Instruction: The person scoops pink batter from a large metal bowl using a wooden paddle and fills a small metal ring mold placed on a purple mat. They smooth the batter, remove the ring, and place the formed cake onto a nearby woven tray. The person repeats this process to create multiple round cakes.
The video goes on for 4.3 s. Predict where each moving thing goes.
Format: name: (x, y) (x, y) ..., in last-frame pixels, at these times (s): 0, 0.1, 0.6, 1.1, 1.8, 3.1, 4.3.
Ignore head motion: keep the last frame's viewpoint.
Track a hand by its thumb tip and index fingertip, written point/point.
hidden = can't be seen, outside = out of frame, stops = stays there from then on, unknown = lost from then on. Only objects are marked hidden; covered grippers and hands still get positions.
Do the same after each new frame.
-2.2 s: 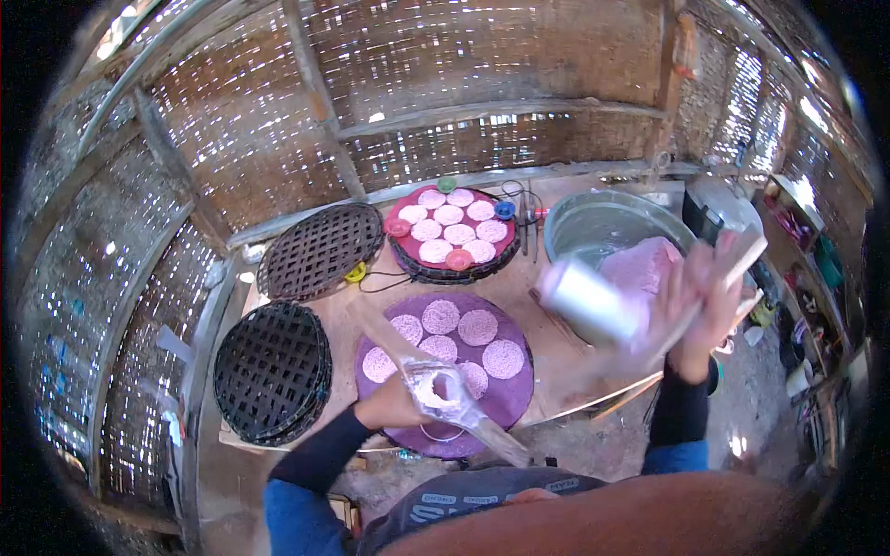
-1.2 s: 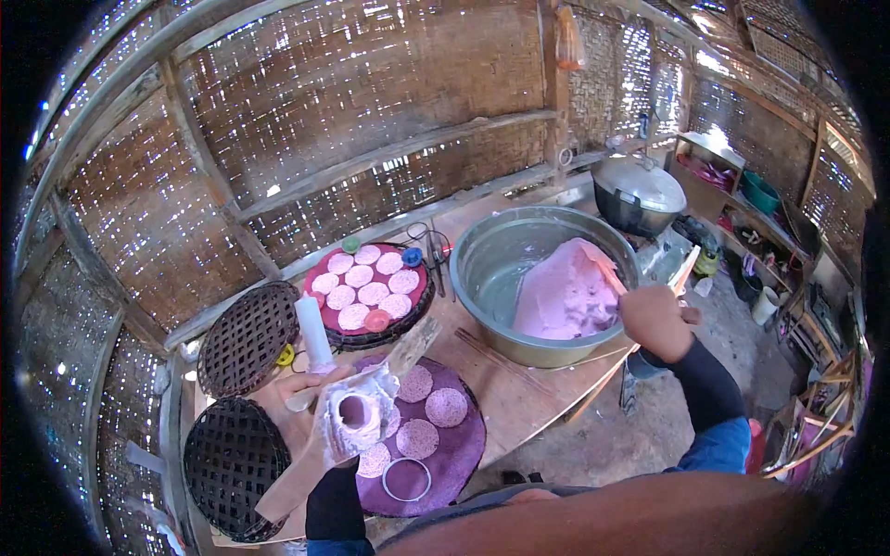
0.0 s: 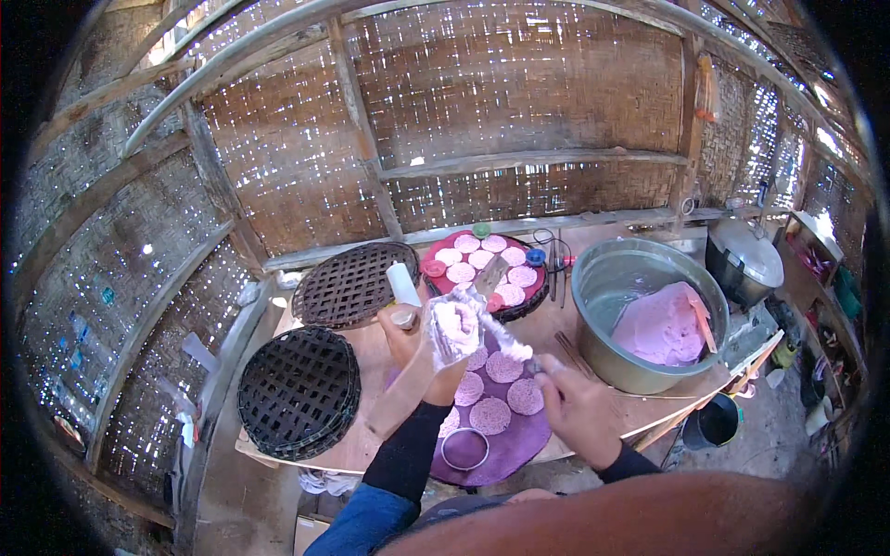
brass dough press barrel with wooden handles: (453, 328) (448, 325) (434, 324) (372, 349) (429, 424) (457, 431) (470, 434)
white plunger with wooden handle: (406, 303) (398, 300) (389, 300) (482, 381) (523, 406) (476, 405) (489, 415)
long narrow batter paddle: (515, 349) (505, 365) (505, 379) (673, 341) stops
left hand: (458, 313)/(429, 305) (444, 309)/(423, 304) (442, 318)/(420, 304) (389, 357)/(395, 338) (459, 437)/(447, 415) (367, 377)/(399, 354) (398, 389)/(408, 390)
right hand: (544, 384)/(545, 365) (533, 400)/(533, 379) (556, 405)/(551, 387) (557, 357)/(517, 369) (516, 419)/(533, 349) (519, 402)/(511, 442) (523, 416)/(538, 435)

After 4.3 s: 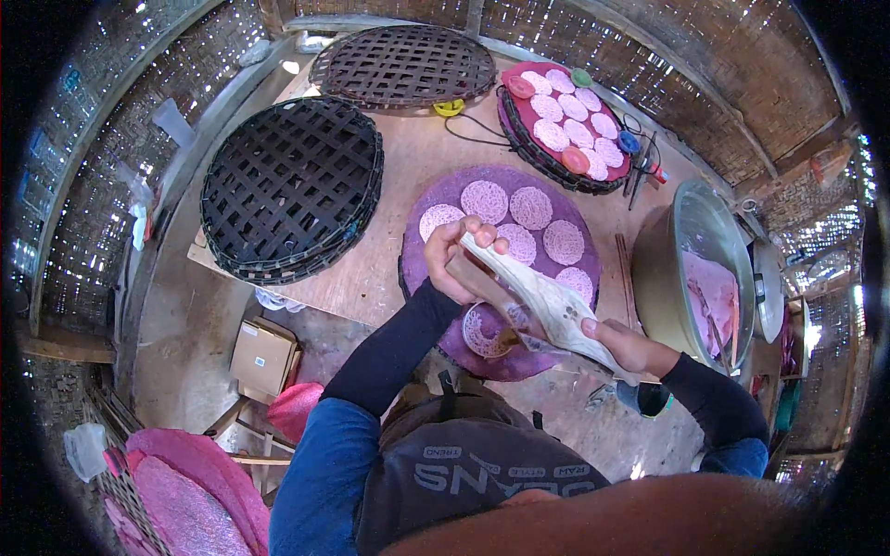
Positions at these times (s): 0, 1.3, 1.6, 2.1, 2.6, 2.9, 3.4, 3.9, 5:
brass dough press barrel with wooden handles: (517, 318) (492, 312) (514, 300) (379, 271) (394, 261) (394, 257) (443, 247) (449, 249) (569, 324)
white plunger with wooden handle: (551, 306) (525, 297) (554, 289) (389, 221) (395, 213) (403, 211) (451, 204) (459, 209) (594, 316)
small ring mold: (488, 329) (488, 329) (488, 329) (489, 329) (491, 329) (565, 333) (550, 343) (556, 333) (554, 336)
left hand: (450, 223)/(467, 232) (421, 215)/(438, 231) (455, 272)/(511, 226) (427, 270)/(420, 252) (435, 267)/(427, 248) (439, 256)/(431, 238) (482, 261)/(473, 240) (492, 270)/(484, 243) (543, 213)/(545, 236)
right hand: (582, 325)/(571, 344) (557, 321)/(568, 339) (582, 313)/(563, 333) (495, 355)/(502, 291) (495, 354)/(505, 286) (547, 354)/(594, 295) (528, 363)/(580, 320) (537, 350)/(584, 309) (610, 329)/(588, 368)

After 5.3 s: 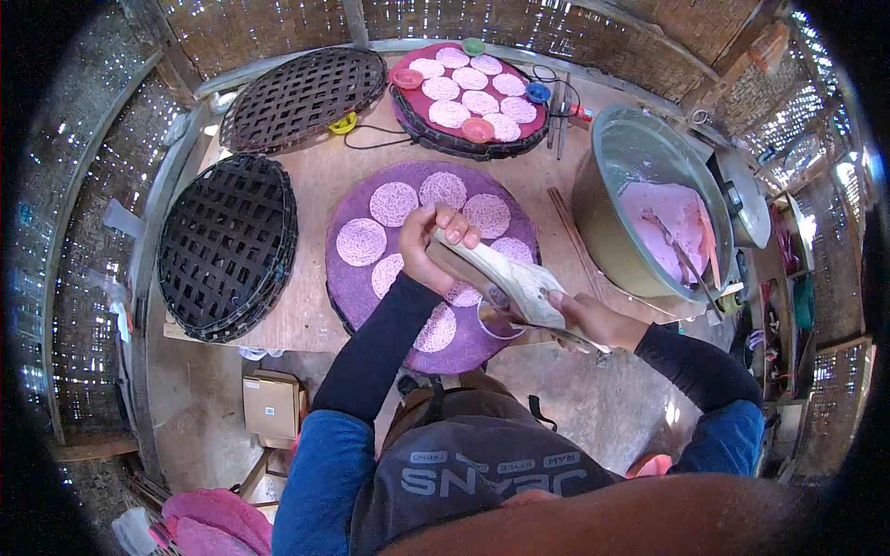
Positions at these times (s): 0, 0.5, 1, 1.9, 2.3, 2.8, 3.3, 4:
brass dough press barrel with wooden handles: (502, 297) (525, 303) (498, 297) (522, 276) (525, 262) (471, 289) (484, 312) (459, 312)
white plunger with wooden handle: (526, 284) (548, 285) (519, 279) (553, 270) (561, 260) (551, 322) (586, 327) (543, 168)
left hand: (428, 204)/(435, 227) (443, 214)/(448, 237) (413, 210)/(416, 235) (493, 296)/(495, 288) (473, 303)/(481, 278) (537, 310)/(545, 288) (473, 325)/(469, 307) (505, 246)/(463, 178)
right hand: (551, 296)/(556, 337) (572, 291)/(592, 324) (546, 296)/(564, 305) (576, 287)/(567, 305) (581, 279)/(571, 303) (597, 208)/(617, 156) (577, 321)/(603, 261) (635, 239)/(639, 237)

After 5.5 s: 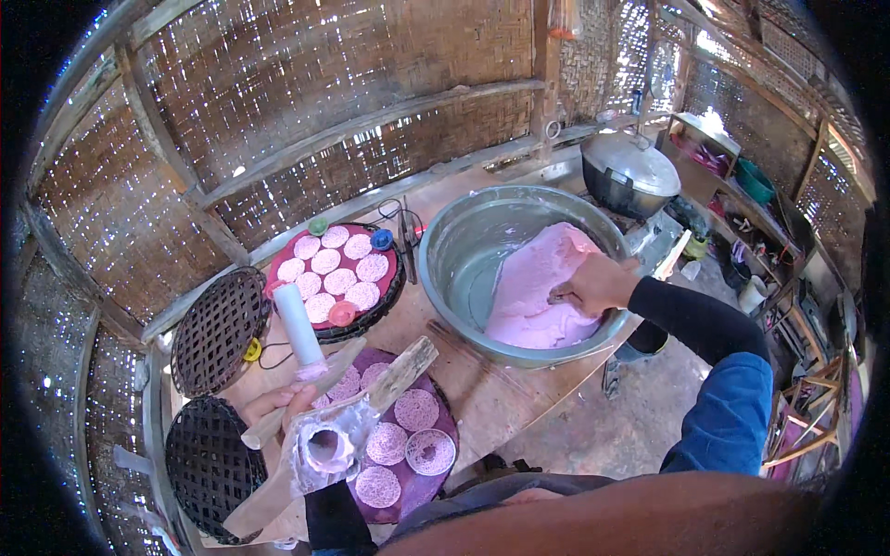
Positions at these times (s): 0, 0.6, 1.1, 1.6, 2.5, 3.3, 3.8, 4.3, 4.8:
brass dough press barrel with wooden handles: (328, 445) (388, 374) (403, 374) (339, 352) (266, 432) (394, 458) (413, 426) (421, 443) (422, 438)
white plunger with wooden handle: (311, 367) (345, 323) (330, 327) (296, 321) (382, 456) (453, 450) (452, 403) (447, 418) (446, 418)
long narrow batter paddle: (573, 295) (530, 354) (427, 383) (417, 343) (574, 324) stops
left hand: (309, 413)/(294, 393) (382, 359)/(373, 342) (391, 361)/(379, 353) (318, 348)/(326, 311) (292, 445)/(297, 409) (426, 474)/(412, 448) (438, 446)/(422, 405) (319, 367)/(341, 364) (336, 377)/(348, 375)
right hand: (578, 300)/(559, 294) (599, 355)/(577, 343) (462, 402)/(452, 373) (483, 387)/(491, 363) (426, 422)/(394, 419) (450, 476)/(450, 386) (484, 435)/(469, 445) (490, 418)/(488, 446) (481, 423)/(491, 446)

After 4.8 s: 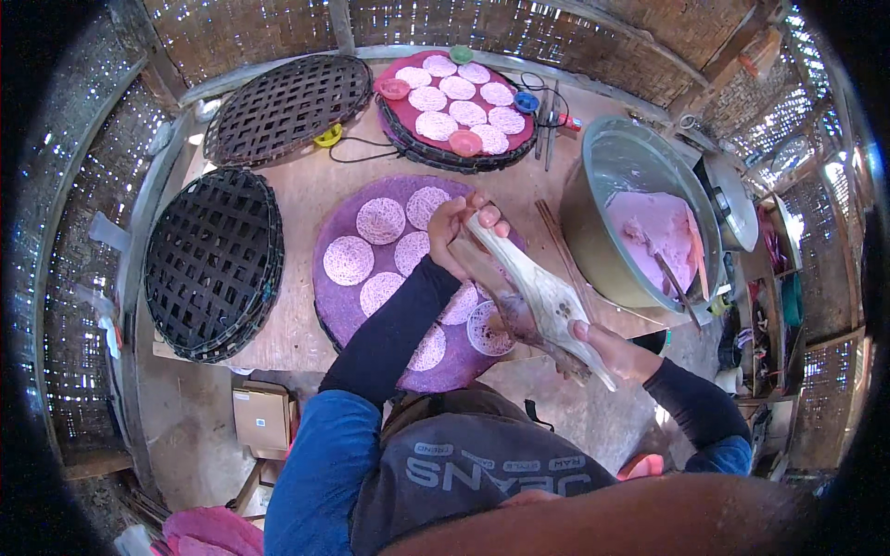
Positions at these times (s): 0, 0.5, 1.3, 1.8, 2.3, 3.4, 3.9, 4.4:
brass dough press barrel with wooden handles: (512, 311) (511, 310) (498, 280) (320, 283) (313, 285) (190, 369) (207, 318) (184, 333)
white plunger with wooden handle: (549, 302) (545, 295) (549, 273) (301, 229) (298, 233) (158, 340) (181, 286) (161, 302)
small ring mold: (492, 328) (492, 328) (492, 328) (493, 329) (494, 329) (560, 297) stops
left hand: (456, 200)/(473, 205) (441, 200)/(469, 199) (520, 303)/(515, 266) (350, 279)/(320, 250) (342, 284)/(310, 254) (206, 355)/(196, 349) (226, 309)/(210, 298) (207, 318)/(192, 308)
right hand: (575, 324)/(552, 351) (571, 320)/(561, 348) (600, 295)/(550, 302) (483, 357)/(511, 300) (488, 354)/(513, 296) (553, 302)/(580, 277) (479, 372)/(470, 369) (484, 369)/(477, 349)

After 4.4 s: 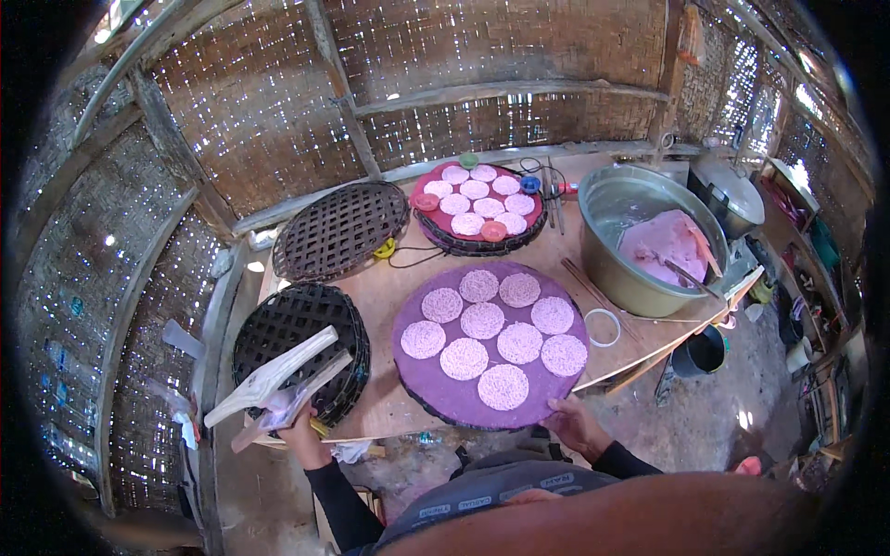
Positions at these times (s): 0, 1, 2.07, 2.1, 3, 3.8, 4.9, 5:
brass dough press barrel with wooden handles: (286, 409) (397, 390) (432, 366) stops
white plunger with wooden handle: (263, 384) (392, 360) (432, 328) stops
round tray with purple mat: (489, 343) (483, 188) (464, 182) stops
small yellow plastic cup: (384, 247) (384, 247) (384, 247) (384, 247) (381, 219) (430, 199) (467, 159) (467, 159)
left hand: (306, 399)/(290, 392) (424, 391)/(399, 377) (368, 294)/(367, 294) (361, 284)/(364, 286) (311, 218)/(322, 224) (346, 263)/(357, 268) (324, 510)/(321, 507) outside
right hand: (554, 401)/(544, 389) (514, 225)/(515, 223) (409, 246)/(415, 250) (404, 241)/(409, 243) (391, 223)/(393, 222) (441, 197)/(436, 195) (327, 178)/(324, 175) (285, 232)/(280, 229)

